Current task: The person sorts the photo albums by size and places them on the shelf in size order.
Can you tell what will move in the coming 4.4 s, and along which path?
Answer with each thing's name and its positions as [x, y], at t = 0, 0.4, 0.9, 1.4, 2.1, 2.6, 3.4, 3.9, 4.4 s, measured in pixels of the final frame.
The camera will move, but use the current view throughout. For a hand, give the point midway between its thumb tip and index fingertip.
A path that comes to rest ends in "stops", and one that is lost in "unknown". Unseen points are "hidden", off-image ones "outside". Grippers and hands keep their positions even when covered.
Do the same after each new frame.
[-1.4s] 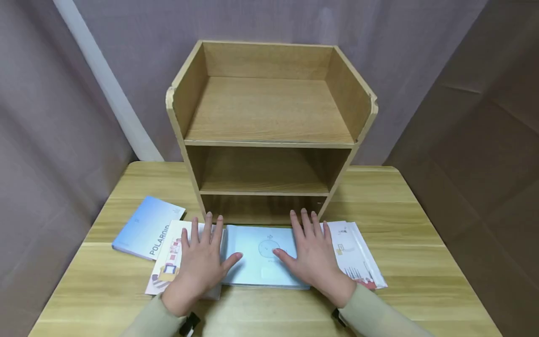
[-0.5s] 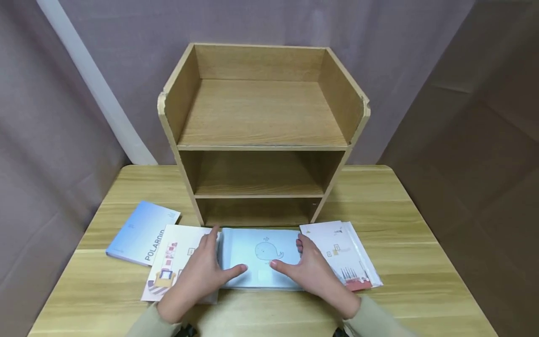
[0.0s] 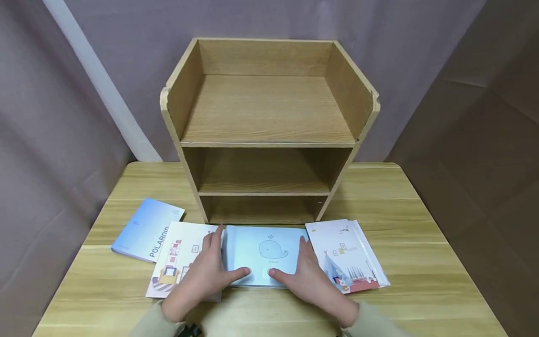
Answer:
light blue whale photo album: [264, 256] [264, 254] [261, 256] [256, 252] [255, 245] [258, 242] [277, 210] [271, 199] [259, 191]
left hand: [244, 245] [236, 239] [244, 241] [239, 236] [230, 228] [229, 225] [234, 216] [219, 205] [208, 201]
right hand: [296, 251] [298, 250] [297, 249] [297, 243] [301, 243] [300, 242] [321, 218] [319, 207] [316, 208]

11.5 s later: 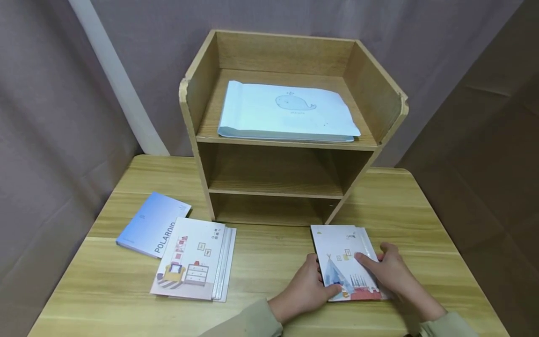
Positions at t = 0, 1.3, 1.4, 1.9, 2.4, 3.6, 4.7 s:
white photo album with teepee illustration: [349, 261] [331, 254] [324, 251] [304, 231] [292, 227] [280, 205] [265, 187]
left hand: [343, 272] [320, 270] [317, 269] [292, 252] [282, 245] [271, 224] [255, 204]
right hand: [379, 248] [361, 238] [356, 236] [336, 222] [325, 218] [312, 216] [297, 217]

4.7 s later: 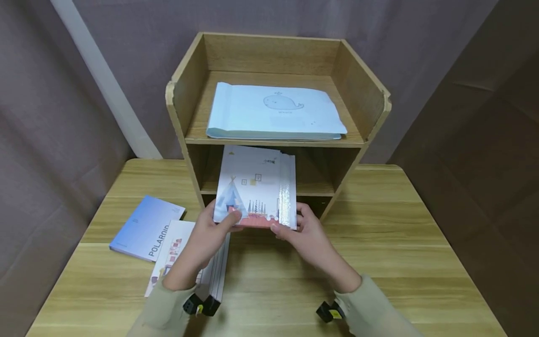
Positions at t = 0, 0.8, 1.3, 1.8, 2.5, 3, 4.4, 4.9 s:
white photo album with teepee illustration: [256, 186] [245, 179] [240, 173] [238, 168] stops
left hand: [247, 204] [236, 199] [235, 196] [235, 192] [235, 187] [235, 197] [195, 235] [194, 239]
right hand: [289, 216] [276, 204] [269, 200] [263, 197] [264, 194] [262, 202] [247, 239] [242, 241]

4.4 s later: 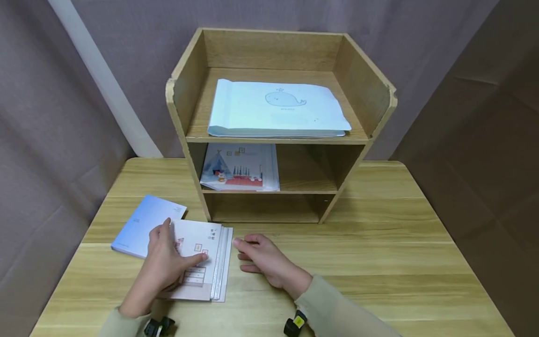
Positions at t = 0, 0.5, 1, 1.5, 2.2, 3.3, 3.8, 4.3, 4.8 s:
white photo album with armchair and dresser illustration: [192, 260] [195, 261] [199, 261] [230, 269] [255, 269] [272, 243] [282, 227] [282, 223] [283, 197]
left hand: [197, 235] [196, 238] [204, 238] [220, 243] [244, 242] [267, 249] [271, 242] [270, 238] [271, 214]
right hand: [249, 238] [244, 241] [243, 244] [253, 244] [279, 245] [304, 225] [315, 211] [315, 208] [315, 213]

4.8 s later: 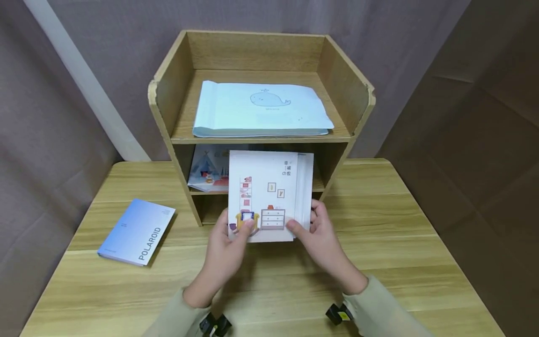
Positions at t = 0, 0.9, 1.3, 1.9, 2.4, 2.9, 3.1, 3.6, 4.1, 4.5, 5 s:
white photo album with armchair and dresser illustration: [269, 196] [285, 183] [285, 183] [289, 176] [288, 172] [287, 167] stops
left hand: [260, 214] [279, 198] [278, 201] [283, 197] [283, 194] [282, 187] [280, 185] [279, 182] [279, 182] [277, 188] [265, 214]
right hand: [303, 211] [313, 210] [314, 208] [319, 199] [316, 196] [313, 194] [310, 193] [310, 191] [310, 191] [306, 194] [292, 209]

